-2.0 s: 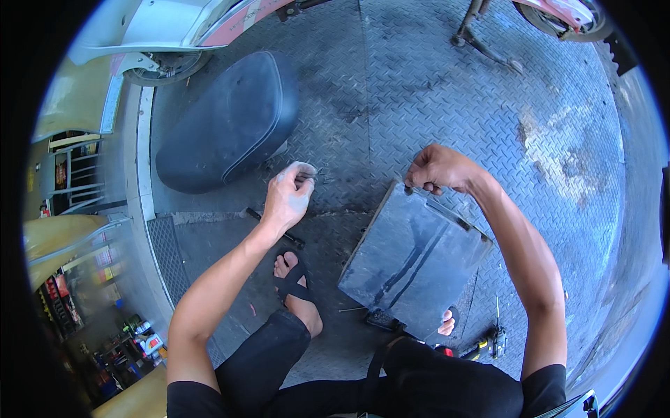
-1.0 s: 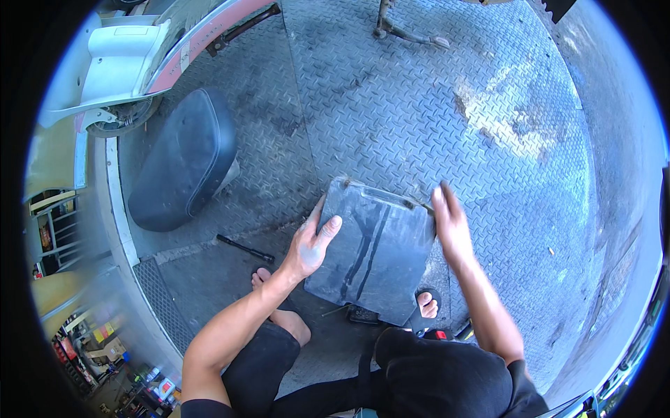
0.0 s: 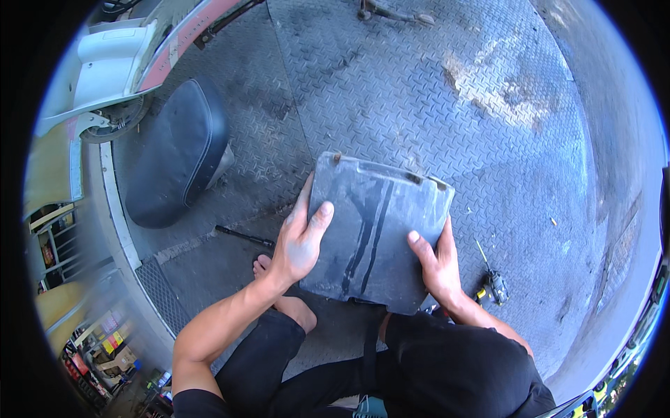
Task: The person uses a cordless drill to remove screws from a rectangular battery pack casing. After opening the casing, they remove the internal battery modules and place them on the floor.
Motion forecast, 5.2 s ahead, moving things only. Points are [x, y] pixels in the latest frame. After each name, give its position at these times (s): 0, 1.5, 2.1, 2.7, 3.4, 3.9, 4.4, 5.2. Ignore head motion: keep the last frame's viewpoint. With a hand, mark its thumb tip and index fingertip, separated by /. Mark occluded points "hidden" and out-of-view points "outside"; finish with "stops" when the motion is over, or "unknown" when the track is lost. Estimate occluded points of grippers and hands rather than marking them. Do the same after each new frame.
dusty grey plastic battery casing: [375, 232] [349, 328] [336, 328] [336, 327] [321, 319] [322, 303] [338, 312] [333, 326]
left hand: [323, 203]/[315, 177] [299, 290]/[309, 288] [291, 285]/[297, 285] [296, 282]/[305, 284] [288, 263]/[292, 266] [288, 252]/[292, 257] [321, 260]/[323, 267] [333, 277]/[333, 277]
right hand: [408, 232]/[434, 200] [360, 367]/[401, 318] [349, 358]/[393, 314] [338, 370]/[387, 332] [348, 322]/[369, 302] [406, 319]/[412, 314] [371, 333]/[390, 321] [344, 342]/[371, 324]

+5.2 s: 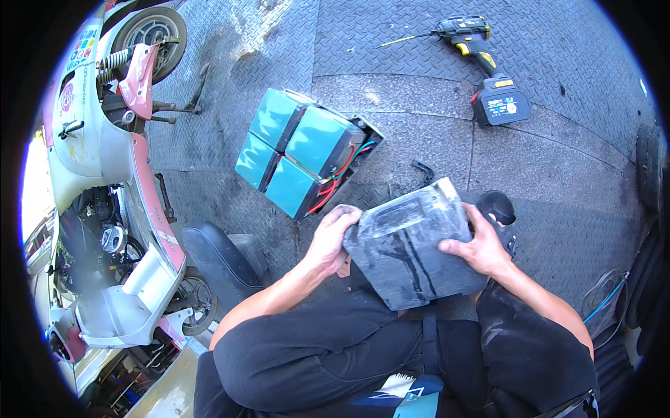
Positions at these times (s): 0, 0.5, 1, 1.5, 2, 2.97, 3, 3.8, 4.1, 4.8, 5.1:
dusty grey plastic battery casing: [414, 247] [397, 251] [400, 251] [400, 249] [402, 250] [401, 247] [401, 247] [404, 246] [407, 247] [400, 241] [402, 238]
left hand: [355, 212]/[360, 213] [330, 244]/[334, 241] [336, 250]/[339, 245] [337, 248]/[340, 244] [334, 247]/[339, 244] [338, 239]/[340, 235] [337, 239]/[340, 234] [338, 238]/[346, 236] [338, 236]/[347, 234] [323, 231]/[319, 228] [272, 168]/[239, 156]
right hand: [437, 248]/[457, 206] [417, 254]/[426, 201] [418, 256]/[427, 203] [419, 254]/[428, 202] [421, 254]/[431, 201] [425, 250]/[434, 197] [426, 250]/[434, 197] [432, 248]/[436, 197] [436, 247]/[438, 198] [426, 251]/[437, 194] [418, 240]/[434, 192]

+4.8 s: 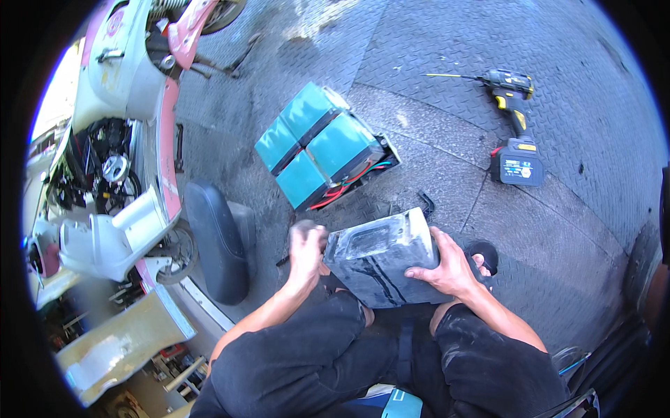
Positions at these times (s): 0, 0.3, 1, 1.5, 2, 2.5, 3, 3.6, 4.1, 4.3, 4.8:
dusty grey plastic battery casing: [385, 259] [387, 257] [392, 250] [392, 250] [392, 250] [392, 250] [392, 250] [395, 244] [351, 238] [300, 185] [298, 147]
left hand: [318, 228]/[315, 223] [290, 156]/[263, 134] [297, 119]/[288, 121] [295, 122]/[289, 125] [290, 124]/[286, 127] [299, 121]/[291, 126] [256, 135]/[264, 131] [377, 254]/[366, 234] [329, 273]/[316, 219] [293, 210]/[277, 181] [277, 155]/[282, 151]
right hand: [406, 275]/[432, 227] [401, 263]/[431, 224] [461, 203]/[462, 190] [465, 212]/[464, 199] [465, 217]/[462, 203] [470, 211]/[468, 199] [480, 195]/[480, 182] [440, 247]/[457, 236] [430, 249]/[468, 202] [372, 141]/[405, 105] [336, 84]/[376, 74]

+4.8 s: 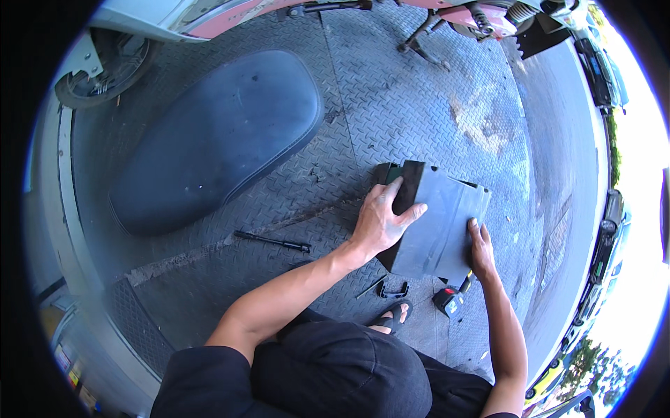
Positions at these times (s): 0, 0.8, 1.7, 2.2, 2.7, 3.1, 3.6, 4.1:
dusty grey plastic battery casing: [434, 222] [418, 218] [417, 219] [421, 221] [417, 216] [416, 202] [419, 218] [417, 217]
left hand: [424, 209]/[395, 180] [400, 237]/[368, 212] [390, 234]/[370, 203] [378, 226]/[362, 201] [399, 207]/[392, 146] unknown
right hand: [474, 218]/[468, 218] [449, 219]/[454, 222] [438, 218]/[448, 224] [435, 215]/[441, 222] [435, 213]/[441, 215] [437, 202]/[435, 191] [440, 210]/[444, 213] [441, 211]/[445, 211]

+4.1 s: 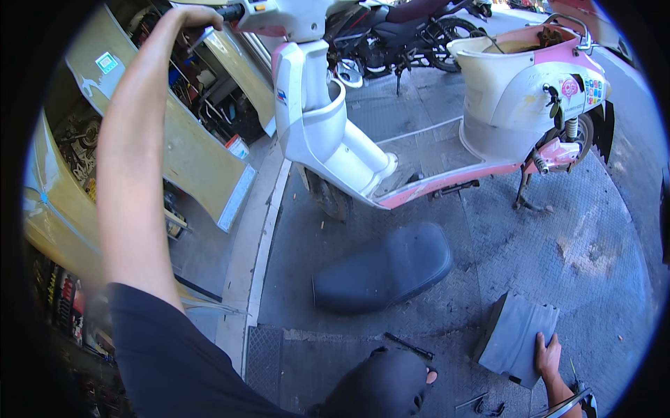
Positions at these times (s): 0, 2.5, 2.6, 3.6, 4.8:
dusty grey plastic battery casing: [518, 339] [518, 341] [518, 341] [544, 294] [507, 236]
right hand: [540, 334]/[549, 336] [547, 325]/[555, 332] [547, 328]/[552, 339] [575, 297]/[583, 295] [549, 385]/[552, 385]

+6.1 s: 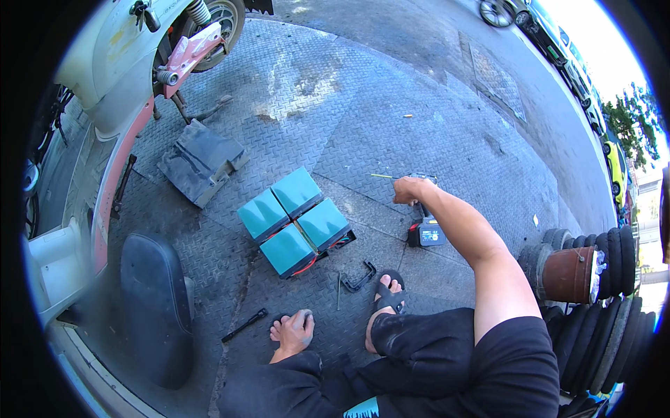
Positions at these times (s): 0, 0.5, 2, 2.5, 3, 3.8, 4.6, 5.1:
left hand: [311, 318]/[309, 314] [312, 317]/[311, 314] [290, 289]/[280, 281] [280, 235]/[258, 187] [278, 235]/[258, 184] [274, 231]/[257, 184] stops
right hand: [402, 198]/[406, 202] [383, 202]/[393, 200] [367, 197]/[369, 189] [309, 208]/[283, 173] [309, 210]/[282, 182] [303, 206]/[282, 180] stops

